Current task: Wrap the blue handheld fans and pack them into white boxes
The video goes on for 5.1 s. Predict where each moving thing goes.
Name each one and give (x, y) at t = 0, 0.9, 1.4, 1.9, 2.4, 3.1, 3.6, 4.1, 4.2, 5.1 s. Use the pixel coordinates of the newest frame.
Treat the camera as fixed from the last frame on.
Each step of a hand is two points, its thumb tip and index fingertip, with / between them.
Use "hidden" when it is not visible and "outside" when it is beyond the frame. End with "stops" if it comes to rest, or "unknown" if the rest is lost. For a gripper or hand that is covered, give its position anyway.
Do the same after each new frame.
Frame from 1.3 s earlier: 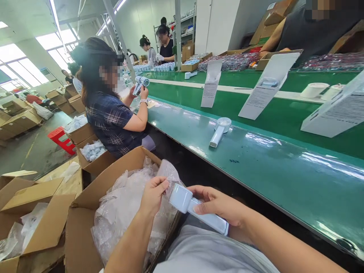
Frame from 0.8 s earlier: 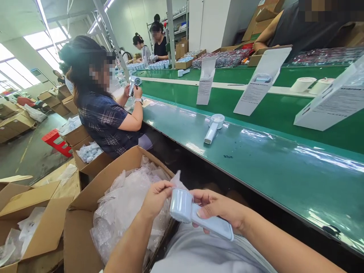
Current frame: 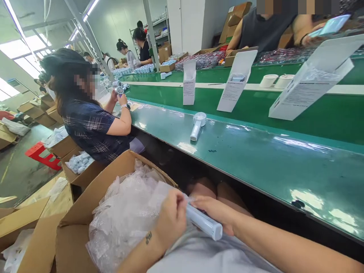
light blue handheld fan: (199, 218) (321, 168) hidden hidden hidden outside stops
bubble wrap bag: (171, 199) (317, 168) hidden hidden hidden outside stops
light blue handheld fan: (197, 125) (204, 121) (201, 172) (182, 200) (180, 206) (177, 184) (193, 190) (209, 196) (207, 198) (235, 196)
bubble wrap bag: hidden hidden hidden hidden (147, 181) (164, 178) (180, 173) (193, 169) (196, 170) (240, 193)
left hand: (184, 203)/(186, 202) (211, 131)/(202, 134) (200, 196)/(201, 201) (140, 200)/(136, 202) (131, 177)/(131, 183) (189, 180)/(184, 183) unknown
right hand: (186, 205)/(194, 208) (318, 163)/(336, 149) (200, 168)/(198, 170) (174, 193)/(177, 194) (175, 200)/(171, 198) (197, 202)/(187, 193) unknown

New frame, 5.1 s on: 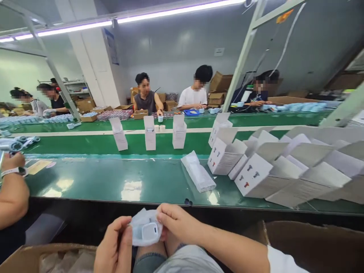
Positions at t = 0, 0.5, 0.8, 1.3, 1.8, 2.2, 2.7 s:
light blue handheld fan: (146, 231) (185, 212) (212, 145) (232, 134) (241, 139) (236, 138) (236, 141)
bubble wrap bag: (145, 226) (187, 216) (213, 145) (232, 134) (241, 139) (236, 138) (236, 141)
left hand: (126, 226)/(124, 217) (192, 214)/(169, 178) (201, 127)/(194, 123) (226, 122)/(227, 123) (242, 124)/(241, 125) (239, 125)/(236, 122) (231, 133)/(230, 139)
right hand: (154, 214)/(158, 221) (190, 201)/(185, 212) (235, 159)/(232, 149) (233, 165)/(217, 149) (232, 166)/(221, 148) (227, 165)/(219, 149) (221, 165)/(224, 146)

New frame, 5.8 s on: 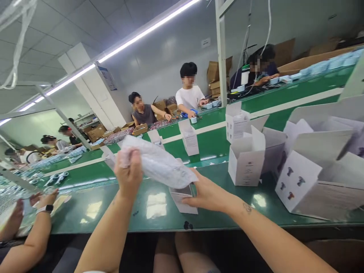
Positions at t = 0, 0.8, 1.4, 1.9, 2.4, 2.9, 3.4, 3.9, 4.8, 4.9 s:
light blue handheld fan: (156, 162) (187, 183) (174, 180) (161, 186) (121, 188) hidden hidden hidden hidden hidden
bubble wrap bag: (158, 162) (188, 182) (174, 178) (161, 185) (120, 187) hidden hidden hidden hidden hidden
white product box: (183, 196) (181, 200) (178, 193) (165, 190) (126, 193) (94, 169) (101, 166) (105, 166) stops
light blue handheld fan: hidden hidden (108, 192) (108, 192) (108, 192) (108, 192) (108, 192) (107, 191) (77, 272) outside
left hand: (135, 157)/(139, 153) (180, 180)/(181, 186) (174, 200)/(169, 184) (178, 229)/(160, 193) (136, 212)/(108, 194) (101, 172)/(88, 170) (107, 169)/(93, 166) (114, 188)/(109, 190) outside outside
right hand: (187, 200)/(180, 170) (183, 200)/(175, 178) (181, 199)/(176, 171) (167, 198)/(165, 178) (127, 199)/(130, 178) (135, 183)/(137, 180) unknown

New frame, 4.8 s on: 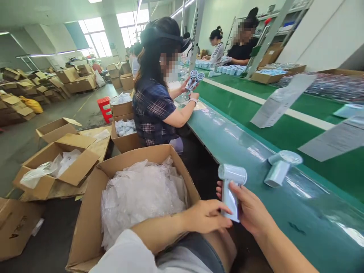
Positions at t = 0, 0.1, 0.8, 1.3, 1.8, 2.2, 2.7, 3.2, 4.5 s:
light blue handheld fan: (230, 188) (219, 196) (205, 199) (196, 201) (202, 218) (243, 259) outside (258, 272) outside
bubble wrap bag: hidden hidden hidden (171, 171) (190, 191) (198, 197) (221, 211) (219, 206) (218, 232)
left hand: (229, 221)/(227, 214) (181, 182)/(180, 184) (147, 166)/(146, 163) (159, 162)/(160, 163) (186, 188)/(188, 185) (189, 185)/(192, 185) (219, 211)/(215, 208) (218, 204)/(215, 206) (228, 256)/(244, 255)
right hand: (227, 182)/(223, 181) (214, 190)/(212, 187) unknown

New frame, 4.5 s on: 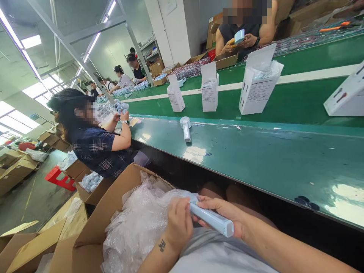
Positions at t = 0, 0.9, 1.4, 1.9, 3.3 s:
light blue handheld fan: (205, 215) (224, 193) (331, 147) hidden hidden
bubble wrap bag: (177, 200) (225, 190) (329, 146) hidden hidden
light blue handheld fan: (186, 129) (186, 129) (187, 127) (209, 167) (165, 197)
left hand: (188, 210)/(192, 200) (222, 199)/(229, 203) (196, 134)/(188, 130) (211, 194)/(200, 178) (129, 197)/(127, 201)
right hand: (194, 203)/(194, 199) (226, 176)/(214, 192) (315, 163)/(303, 144) unknown

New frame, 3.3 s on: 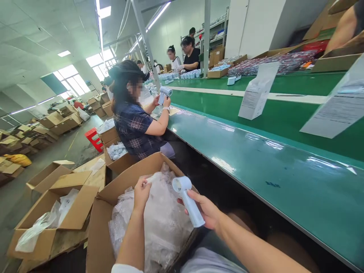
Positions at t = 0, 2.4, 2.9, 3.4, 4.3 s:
light blue handheld fan: (188, 199) hidden (267, 257) (270, 264) outside
bubble wrap bag: (156, 184) (216, 199) (214, 180) (227, 206) (243, 219)
left hand: (152, 181)/(148, 183) (227, 219)/(230, 223) (204, 195)/(206, 197) (228, 218)/(220, 219) (224, 234)/(233, 240)

